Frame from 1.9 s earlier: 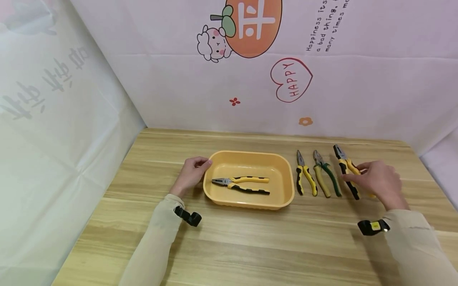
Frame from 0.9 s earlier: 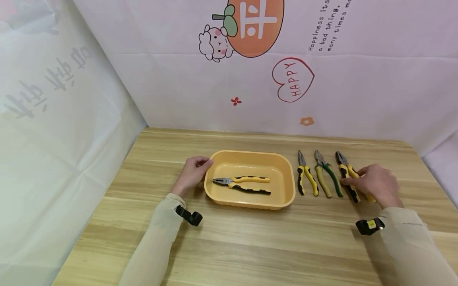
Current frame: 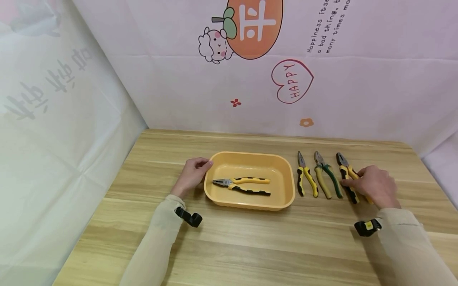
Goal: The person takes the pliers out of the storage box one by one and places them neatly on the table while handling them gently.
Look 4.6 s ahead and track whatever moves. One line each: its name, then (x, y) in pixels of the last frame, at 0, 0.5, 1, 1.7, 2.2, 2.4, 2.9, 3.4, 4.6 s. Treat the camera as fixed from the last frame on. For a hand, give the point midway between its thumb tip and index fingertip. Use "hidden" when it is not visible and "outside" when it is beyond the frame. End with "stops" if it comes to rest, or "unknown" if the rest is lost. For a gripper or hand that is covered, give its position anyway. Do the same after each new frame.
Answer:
right hand: (352, 187) (353, 186) (354, 186) (353, 168) (340, 163) (335, 162) (319, 163) (299, 163) (264, 172)

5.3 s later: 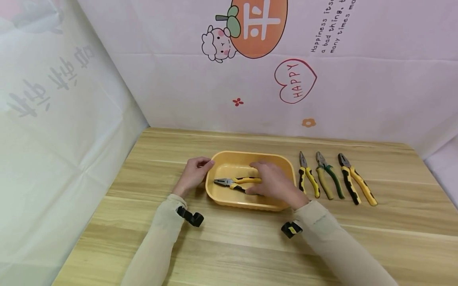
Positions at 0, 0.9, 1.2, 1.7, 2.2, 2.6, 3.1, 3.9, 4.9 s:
yellow and black combination pliers: (239, 184) (239, 184) (239, 183) (239, 184) (241, 184) (243, 180) (245, 173) (257, 169) (284, 164)
right hand: (253, 177) (248, 184) (248, 185) (248, 186) (250, 189) (253, 184) (255, 179) (267, 176) (293, 171)

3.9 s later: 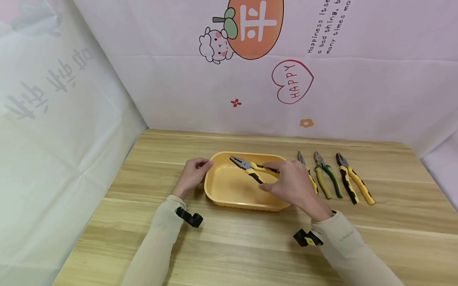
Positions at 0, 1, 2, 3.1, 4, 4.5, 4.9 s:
yellow and black combination pliers: (255, 169) (281, 164) (314, 161) (342, 162) (361, 165) (373, 167) (376, 172)
right hand: (265, 176) (291, 171) (322, 167) (349, 169) (371, 172) (383, 175) (386, 179)

